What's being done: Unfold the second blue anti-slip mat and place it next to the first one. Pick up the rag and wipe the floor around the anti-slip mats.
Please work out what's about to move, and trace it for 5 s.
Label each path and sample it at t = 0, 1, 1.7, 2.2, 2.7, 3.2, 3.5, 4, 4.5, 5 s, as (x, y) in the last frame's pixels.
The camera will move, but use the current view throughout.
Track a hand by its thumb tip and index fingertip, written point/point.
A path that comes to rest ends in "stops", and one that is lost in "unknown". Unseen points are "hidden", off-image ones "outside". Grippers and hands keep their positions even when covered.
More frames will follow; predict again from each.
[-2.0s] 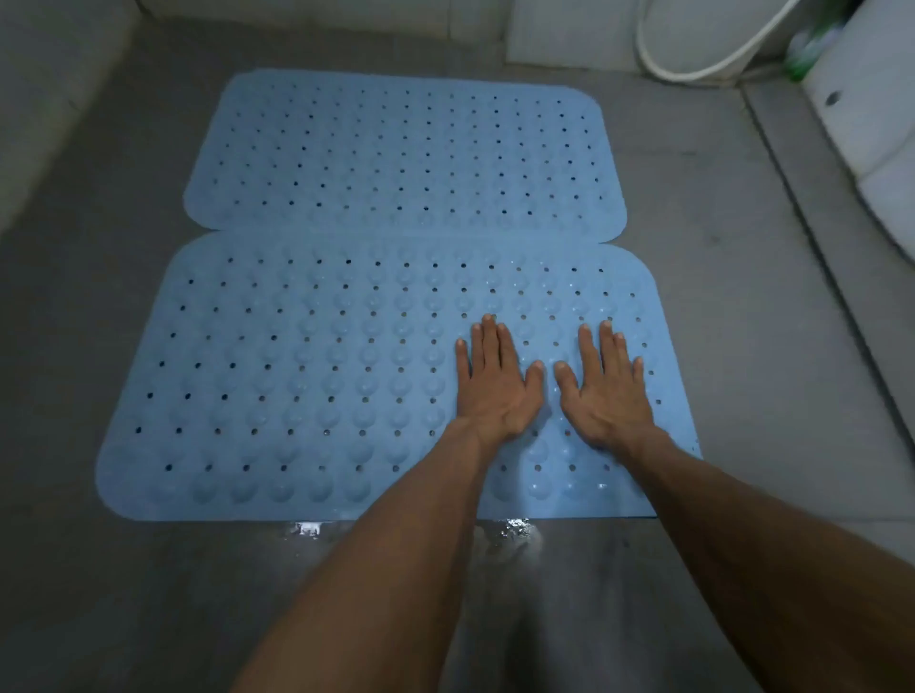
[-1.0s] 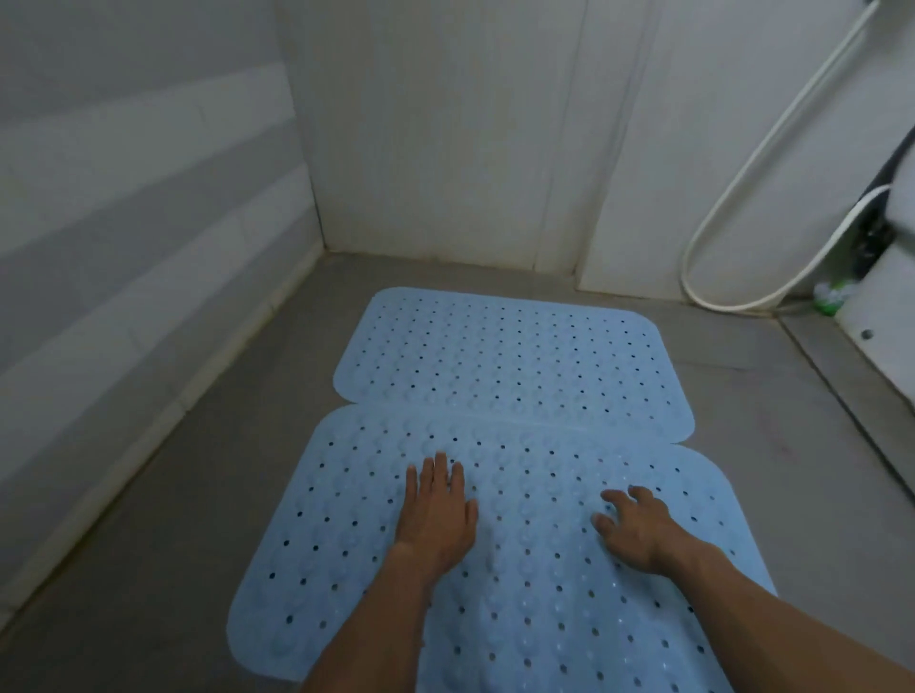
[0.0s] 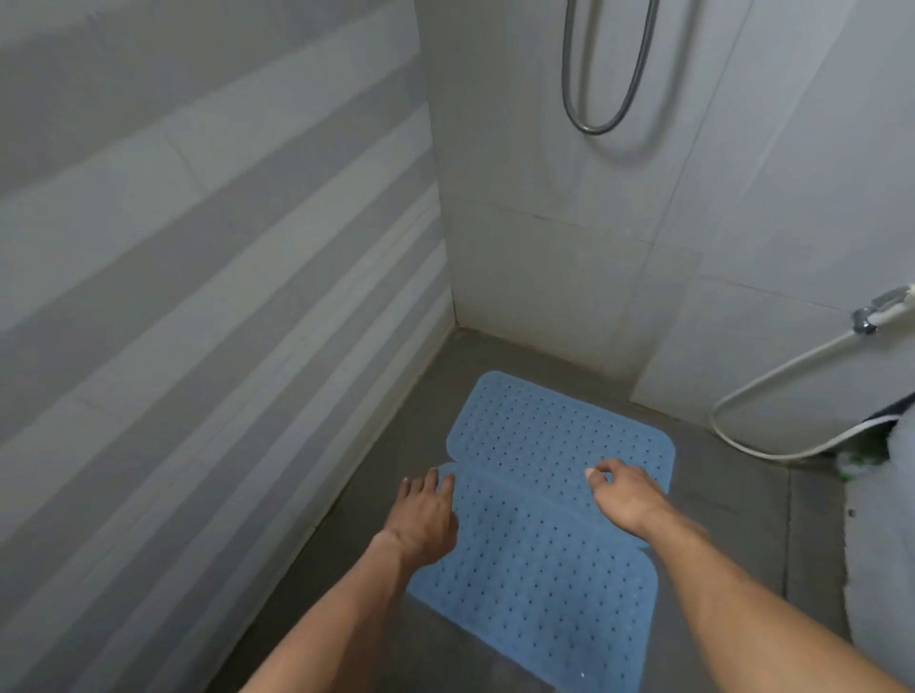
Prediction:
brown frayed rag: hidden hidden hidden hidden hidden outside (185, 447) (285, 458) (366, 512) (380, 522)
left hand: (451, 507)/(446, 465) outside unknown
right hand: (590, 467)/(597, 462) (53, 399)/(117, 390) unknown

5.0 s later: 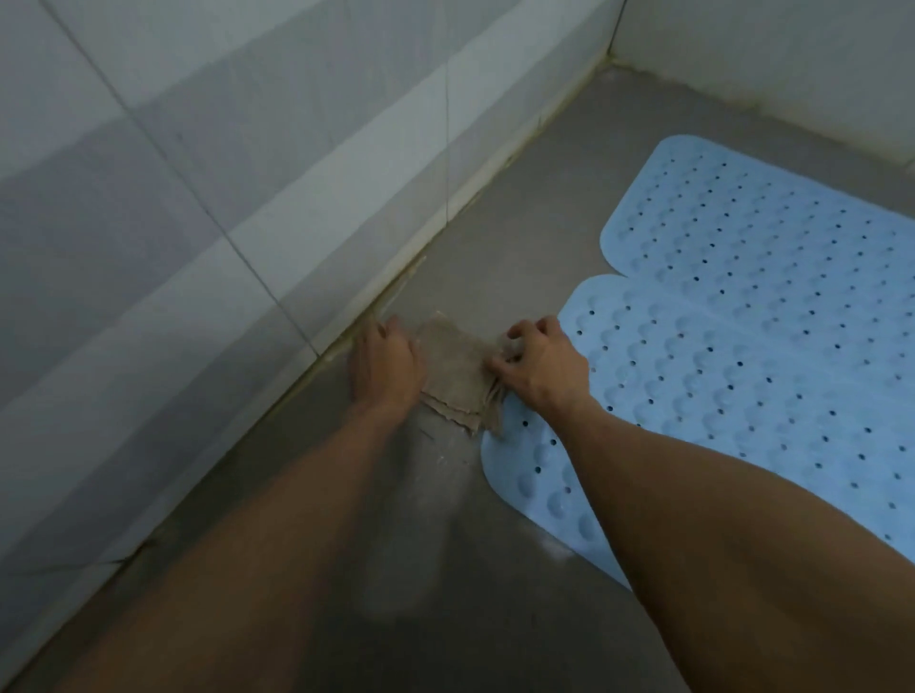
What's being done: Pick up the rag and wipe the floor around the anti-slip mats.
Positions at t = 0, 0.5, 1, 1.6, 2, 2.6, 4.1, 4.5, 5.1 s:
brown frayed rag: (457, 372) (446, 374) (457, 343) (501, 290) (534, 233) (535, 232) (577, 171) (617, 132) (668, 131)
left hand: (412, 342)/(398, 336) (562, 443)/(563, 397) (562, 443)/(563, 389) (625, 390)/(627, 337) (645, 317)/(638, 276) (641, 314)/(639, 273) unknown
right hand: (492, 356)/(514, 337) (453, 345)/(435, 321) (468, 324)/(444, 298) (504, 283)/(485, 252) (540, 220)/(524, 194) (541, 216)/(524, 192) (597, 149)/(582, 129) (638, 114)/(632, 94) (695, 113)/(697, 97)

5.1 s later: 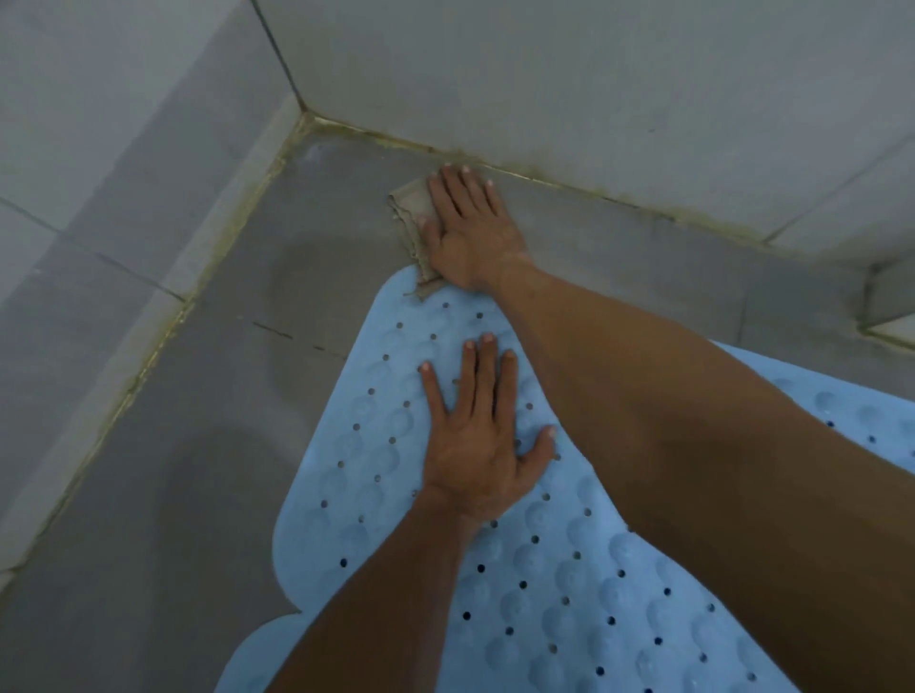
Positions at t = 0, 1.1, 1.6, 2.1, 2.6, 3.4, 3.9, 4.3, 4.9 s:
brown frayed rag: (417, 229) (705, 311) (814, 372) outside outside outside outside outside outside
left hand: (539, 420)/(500, 351) (791, 484)/(710, 413) (790, 483)/(708, 412) (872, 510)/(825, 429) outside outside outside outside outside
right hand: (430, 217)/(438, 176) (738, 312)/(739, 266) (846, 379)/(835, 333) outside outside outside outside outside outside

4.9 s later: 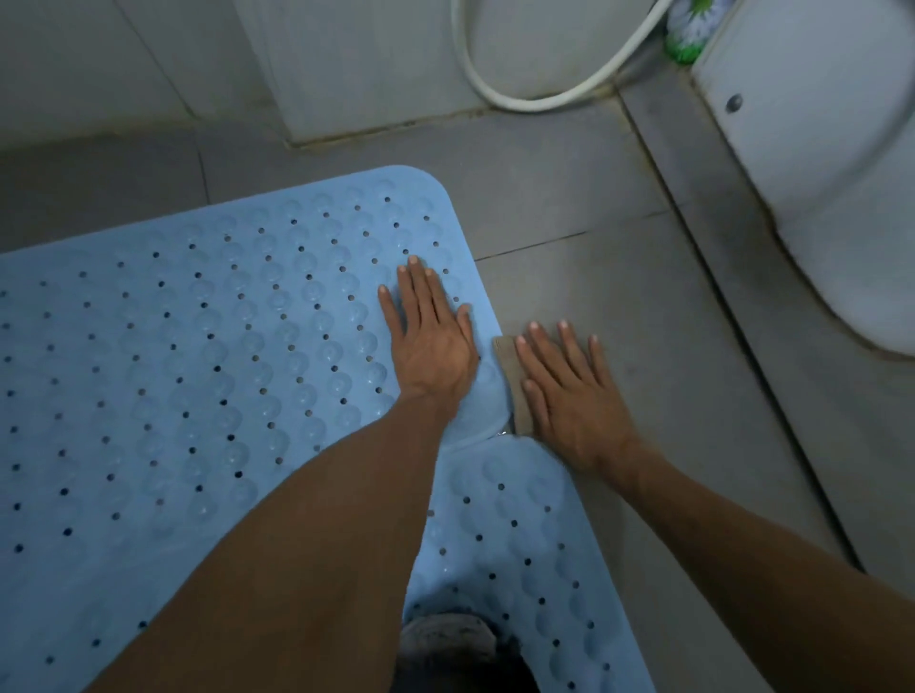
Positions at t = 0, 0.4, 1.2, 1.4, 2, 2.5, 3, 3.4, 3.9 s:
brown frayed rag: (515, 386) (513, 398) (633, 575) (640, 625) (650, 667) outside outside outside outside
left hand: (455, 307)/(420, 275) (474, 383)/(444, 343) (478, 385)/(445, 343) (480, 390)/(440, 351) (566, 547)/(544, 483) (593, 605)/(557, 525) (593, 606)/(559, 529) (464, 673)/(421, 602) (453, 682)/(417, 614)
right hand: (533, 383)/(529, 340) (519, 370)/(505, 328) (650, 562)/(637, 507) (659, 622)/(650, 560) (667, 666)/(658, 599) outside/(672, 676) outside outside outside

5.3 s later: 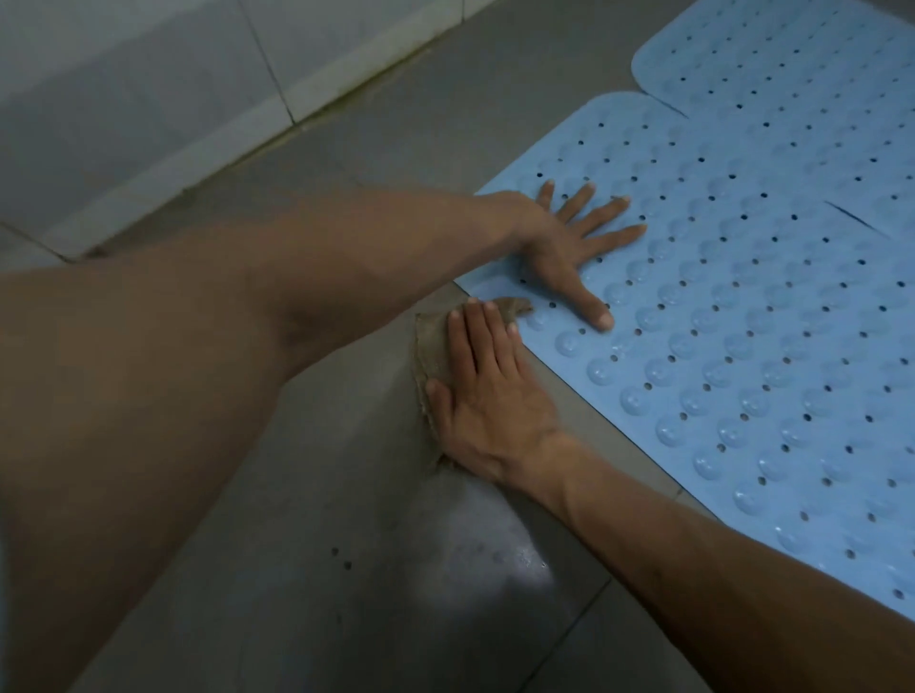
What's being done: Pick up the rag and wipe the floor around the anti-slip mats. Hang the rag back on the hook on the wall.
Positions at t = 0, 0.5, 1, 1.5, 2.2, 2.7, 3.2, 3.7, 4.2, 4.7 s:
brown frayed rag: (440, 364) (513, 398) (612, 444) outside hidden hidden hidden hidden hidden hidden
left hand: (613, 314)/(642, 232) (607, 307)/(641, 224) (745, 233)/(693, 220) outside unknown

